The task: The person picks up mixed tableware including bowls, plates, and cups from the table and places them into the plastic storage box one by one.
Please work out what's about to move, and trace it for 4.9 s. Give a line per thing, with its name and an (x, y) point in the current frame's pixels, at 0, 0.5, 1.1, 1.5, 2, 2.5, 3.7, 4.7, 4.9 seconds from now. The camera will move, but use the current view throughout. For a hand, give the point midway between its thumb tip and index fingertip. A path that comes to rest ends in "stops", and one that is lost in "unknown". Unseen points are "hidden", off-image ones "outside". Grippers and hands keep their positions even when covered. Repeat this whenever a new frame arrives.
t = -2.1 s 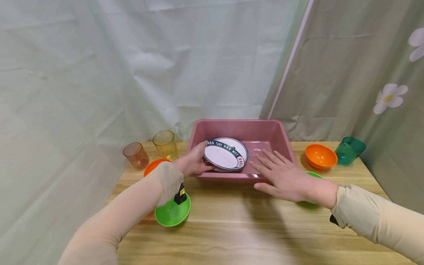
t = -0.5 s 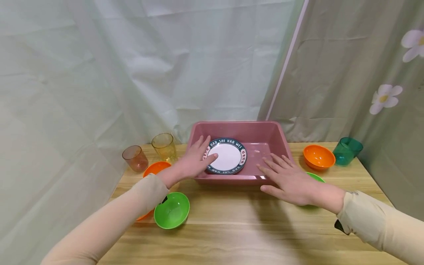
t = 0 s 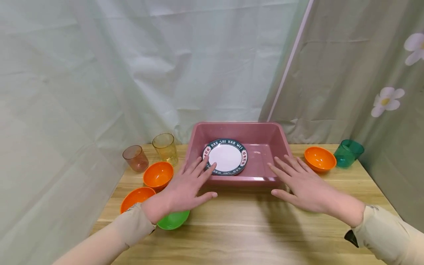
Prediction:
green plastic bowl: (317, 181) (317, 181) (317, 181) (317, 181) (317, 181) (317, 181) (312, 190) stops
left hand: (209, 179) (211, 191) (219, 196) (241, 207) (279, 219) (298, 221) unknown
right hand: (263, 178) (266, 184) (277, 179) (305, 174) (322, 174) (322, 176) (323, 187) stops

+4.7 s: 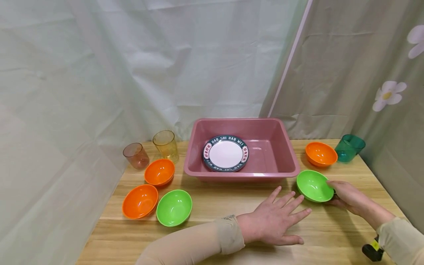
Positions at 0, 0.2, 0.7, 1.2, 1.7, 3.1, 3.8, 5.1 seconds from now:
green plastic bowl: (315, 186) (316, 187) (320, 185) (324, 182) (331, 174) (258, 159) (242, 159) (236, 162)
right hand: (322, 183) (323, 183) (328, 183) (332, 179) (334, 170) (261, 150) (245, 150) (237, 155)

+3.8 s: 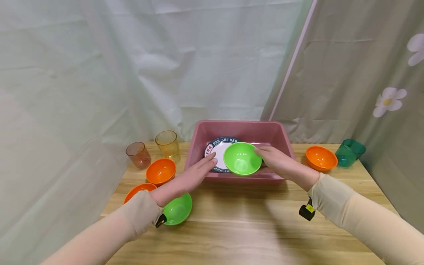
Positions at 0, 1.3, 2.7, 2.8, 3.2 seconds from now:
green plastic bowl: (242, 159) (236, 162) (219, 148) (220, 147) hidden
left hand: (210, 158) (216, 155) (201, 141) (201, 140) unknown
right hand: (245, 152) (237, 156) (239, 175) (239, 175) unknown

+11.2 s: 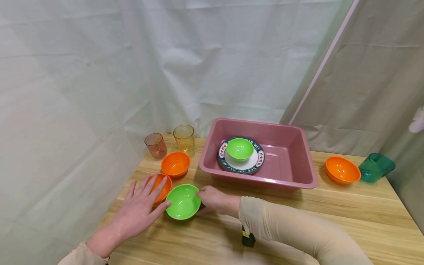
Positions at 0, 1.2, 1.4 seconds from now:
green plastic bowl: (183, 202) (219, 174) hidden
left hand: (160, 191) (178, 175) unknown
right hand: (186, 196) (223, 168) unknown

